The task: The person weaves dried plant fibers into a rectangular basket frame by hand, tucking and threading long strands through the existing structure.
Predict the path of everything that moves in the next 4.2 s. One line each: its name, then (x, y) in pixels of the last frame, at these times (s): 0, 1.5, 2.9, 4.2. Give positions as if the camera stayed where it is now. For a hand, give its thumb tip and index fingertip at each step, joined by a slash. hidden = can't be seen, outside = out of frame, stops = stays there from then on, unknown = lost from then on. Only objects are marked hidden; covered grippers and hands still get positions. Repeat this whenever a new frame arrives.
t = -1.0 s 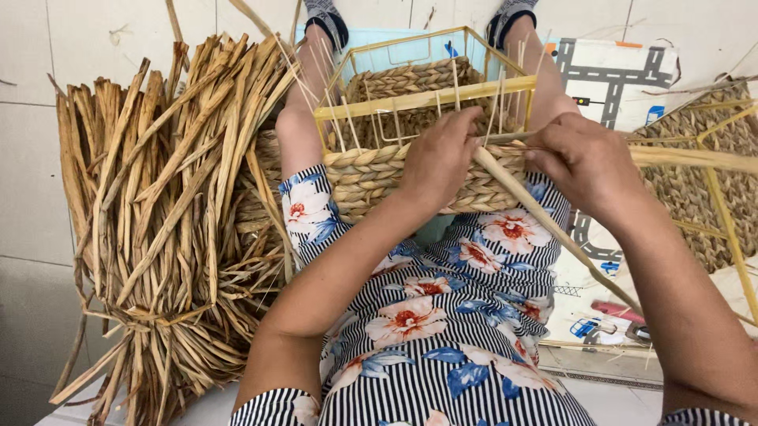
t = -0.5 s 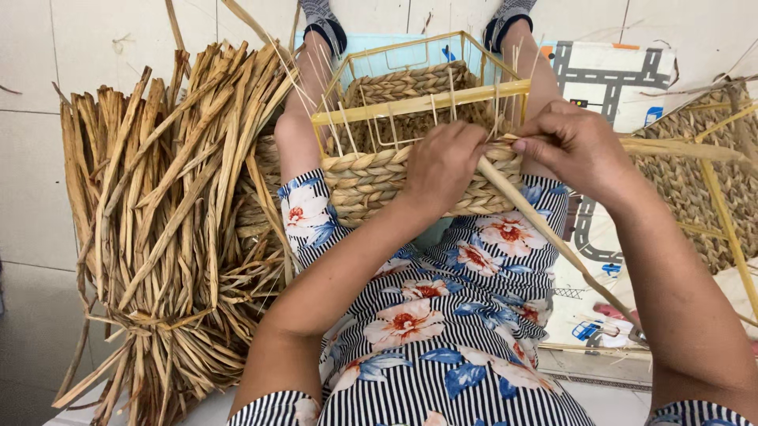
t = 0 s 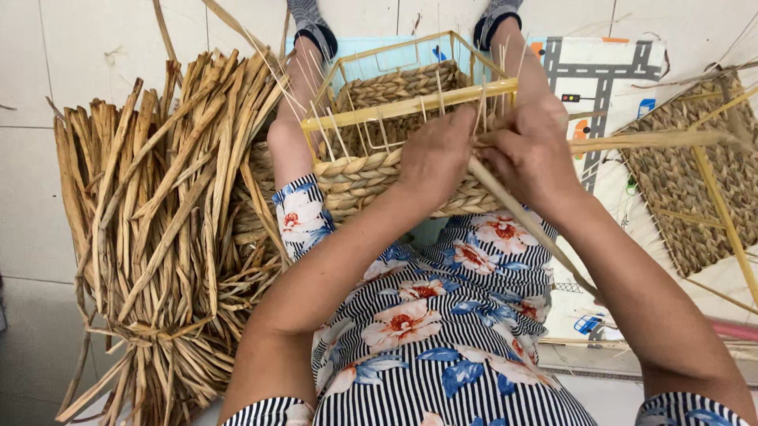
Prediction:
long pale dried fiber strand: (533, 225) (562, 68) (630, 124) (518, 41)
long tan dried fiber strand: (634, 141) (642, 140) (671, 138) (541, 191)
left hand: (466, 130)/(465, 126) (485, 138)/(479, 138) (492, 137)/(489, 134) (485, 131)/(486, 134)
right hand: (484, 153)/(485, 141) (504, 137)/(510, 130) (533, 143)/(547, 143) (510, 124)/(505, 114)

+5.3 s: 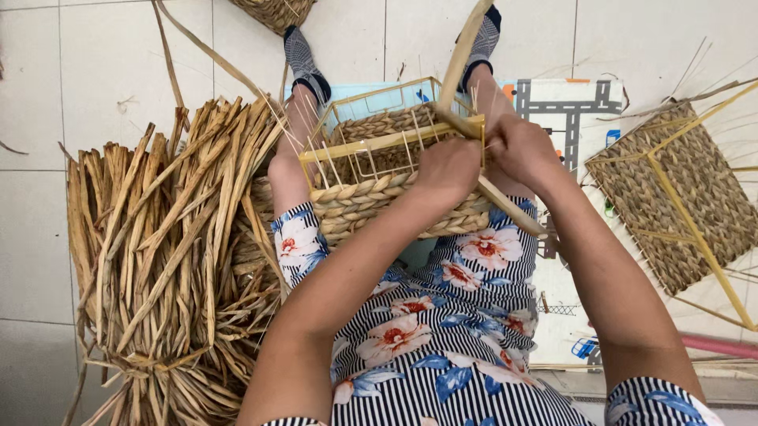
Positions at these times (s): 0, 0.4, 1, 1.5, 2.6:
long pale dried fiber strand: (459, 62) (480, 61) (347, 190) (537, 114) (635, 123)
long tan dried fiber strand: (515, 213) (513, 211) (521, 222) (533, 230) (552, 248)
left hand: (466, 161)/(468, 164) (470, 156)/(468, 160) (465, 165)/(467, 158) (465, 155)/(466, 160) (493, 143)/(495, 144)
right hand: (496, 142)/(495, 137) (499, 144)/(508, 142) (520, 146)/(530, 145) (580, 117)/(578, 113) (591, 208)/(603, 200)

